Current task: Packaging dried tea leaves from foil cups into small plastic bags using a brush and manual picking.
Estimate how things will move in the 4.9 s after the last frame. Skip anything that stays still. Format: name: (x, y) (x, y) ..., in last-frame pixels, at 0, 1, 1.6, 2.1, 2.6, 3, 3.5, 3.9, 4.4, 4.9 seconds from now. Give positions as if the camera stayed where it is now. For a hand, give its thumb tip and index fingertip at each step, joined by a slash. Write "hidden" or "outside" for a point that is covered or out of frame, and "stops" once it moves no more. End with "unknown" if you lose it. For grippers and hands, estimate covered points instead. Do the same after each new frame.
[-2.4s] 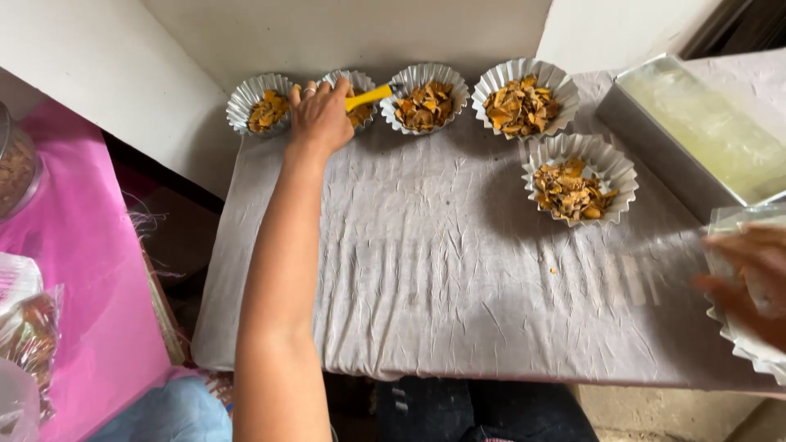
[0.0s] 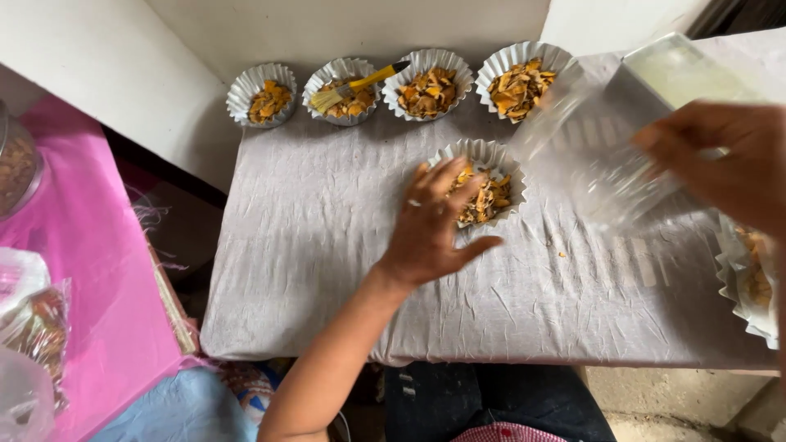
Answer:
small clear plastic bag: (620, 184) (542, 172) (527, 195) (540, 192) (542, 161) (529, 169) (525, 168) (534, 161) (512, 171) (512, 170)
left hand: (499, 244)/(484, 174) (505, 211)/(519, 193) (510, 220)/(532, 196) (506, 206)/(516, 185) (489, 214)/(478, 166) (468, 205)/(474, 186) (472, 201)/(478, 185) (474, 167)/(475, 152) (495, 160)/(489, 154) (473, 175)/(494, 126)
right hand: (710, 166)/(705, 167) (514, 212)/(554, 127) (506, 225)/(518, 164) (523, 228)/(537, 158) (521, 197)/(530, 132) (507, 210)/(517, 139) (506, 213)/(515, 138) (513, 202)/(528, 127) (494, 211)/(506, 137) (493, 206)/(512, 137)

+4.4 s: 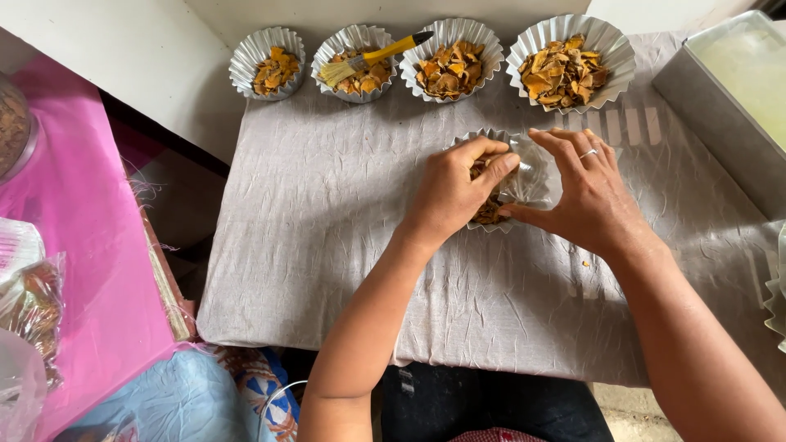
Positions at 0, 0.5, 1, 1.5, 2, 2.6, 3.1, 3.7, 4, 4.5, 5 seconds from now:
small clear plastic bag: (534, 171) (534, 170) (538, 174) (553, 166) (551, 168) (543, 170) (536, 174) stops
left hand: (517, 161)/(510, 152) (490, 174)/(518, 121) (494, 158)/(524, 130) (495, 209)/(515, 179) (497, 192)/(501, 181) (504, 181)/(513, 159) (517, 167)/(500, 162) (506, 152)/(494, 171) (502, 149)/(503, 157) (495, 146)/(481, 166) (513, 156)/(493, 168)
right hand: (510, 213)/(530, 132) (509, 208)/(537, 132) (505, 212)/(536, 133) (520, 207)/(548, 129) (522, 212)/(544, 131) (512, 216)/(534, 127) (507, 214)/(529, 131) stops

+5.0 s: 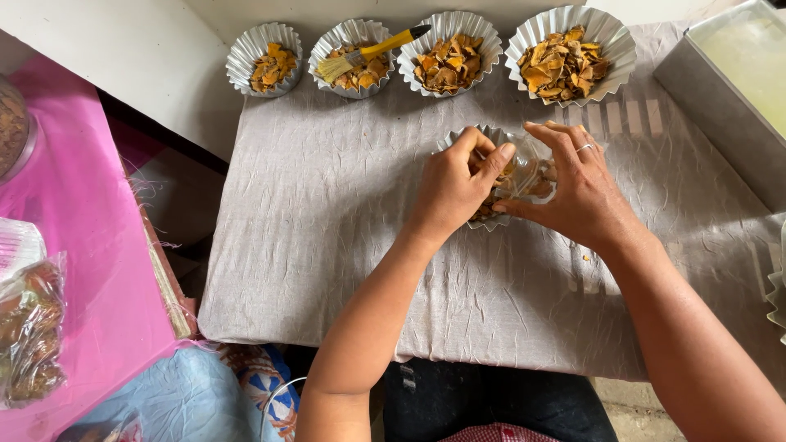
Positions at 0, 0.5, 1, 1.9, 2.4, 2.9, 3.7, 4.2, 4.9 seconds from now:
fluted foil cup: (486, 179) (486, 179) (486, 179) (499, 195) stops
small clear plastic bag: (529, 169) (532, 170) (555, 164) (566, 168) (560, 169) (557, 168) (541, 176) stops
left hand: (512, 151)/(492, 164) (512, 163)/(505, 169) (514, 168)/(537, 141) (524, 219)/(517, 172) (504, 202)/(507, 178) (506, 176)/(501, 170) (512, 168)/(516, 162) (502, 168)/(502, 153) (521, 175)/(517, 165)
right hand: (502, 210)/(526, 128) (503, 211)/(528, 127) (523, 207)/(553, 122) (536, 201)/(555, 134) (532, 206)/(546, 136) (531, 207)/(548, 126) (518, 213)/(533, 128) stops

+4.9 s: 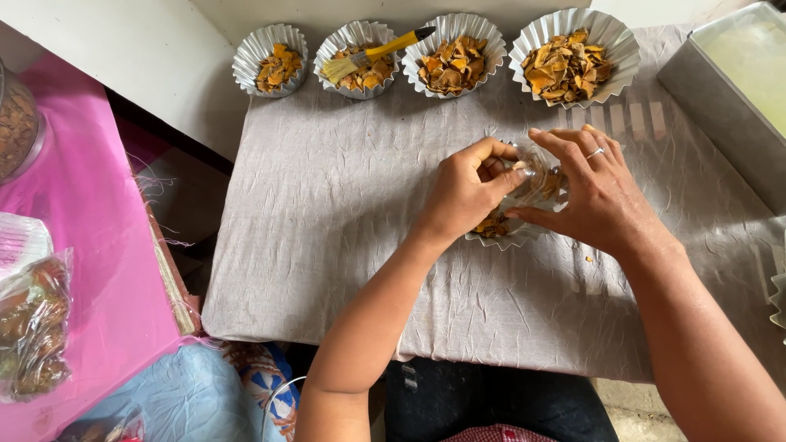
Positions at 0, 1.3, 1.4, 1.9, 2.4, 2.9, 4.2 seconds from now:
small clear plastic bag: (540, 179) (532, 120) (532, 121) (537, 123) (541, 132) (535, 119) (579, 150)
left hand: (525, 175)/(521, 165) (500, 150)/(498, 123) (499, 150)/(499, 124) (503, 156)/(501, 119) (512, 165)/(505, 157) (508, 160)/(508, 150) (501, 220)/(503, 181)
right hand: (519, 217)/(536, 131) (604, 123)/(588, 122) (597, 130)/(588, 124) (597, 144)/(585, 145) (608, 132)/(602, 137) (615, 123)/(630, 115) (550, 190)/(585, 110)

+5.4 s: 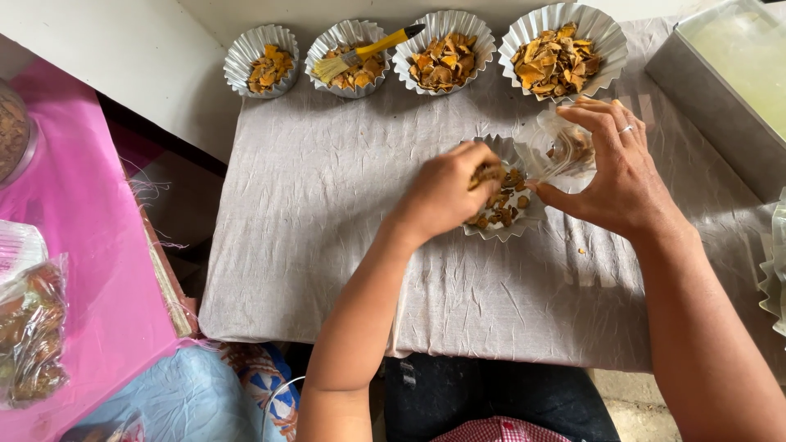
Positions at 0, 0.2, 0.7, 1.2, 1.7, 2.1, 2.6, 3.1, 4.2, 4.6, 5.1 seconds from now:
small clear plastic bag: (565, 149) (552, 152) (535, 164) (540, 157) (560, 146) (562, 148) (565, 147) (561, 151) (544, 158) (548, 158) (566, 143)
left hand: (495, 184)/(492, 177) (504, 162)/(500, 146) (508, 161)/(507, 144) (510, 158)/(504, 140) (503, 154)/(510, 137) (520, 216)/(520, 182) (501, 206)/(497, 180) (460, 203)/(467, 210) (522, 164)/(525, 153) (532, 184)/(531, 167) (508, 209)/(507, 203)
right hand: (538, 192)/(562, 114) (530, 195)/(555, 117) (516, 203)/(537, 125) (522, 198)/(544, 120) (533, 186)/(569, 105) (535, 189)/(566, 108) (536, 188)/(567, 110) (535, 192)/(563, 114) (522, 199)/(547, 122) (523, 192)/(549, 122) (541, 182)/(573, 102)

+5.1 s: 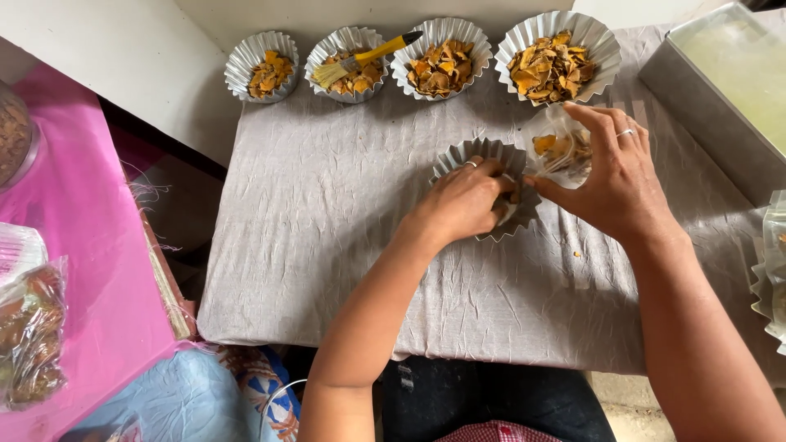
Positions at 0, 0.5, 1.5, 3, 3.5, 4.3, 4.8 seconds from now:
small clear plastic bag: (560, 147) (562, 149) (549, 160) (539, 163) stops
left hand: (504, 212)/(503, 206) (489, 219)/(496, 196) (487, 187)/(491, 179) (512, 174)/(517, 149) (520, 190)/(504, 164) (521, 182)/(529, 172) (531, 196)/(530, 165)
right hand: (536, 185)/(566, 107) (535, 188)/(564, 109) (527, 202)/(549, 120) (519, 198)/(539, 123) (519, 199)/(542, 122) (516, 201)/(534, 130) (518, 203)/(537, 129)

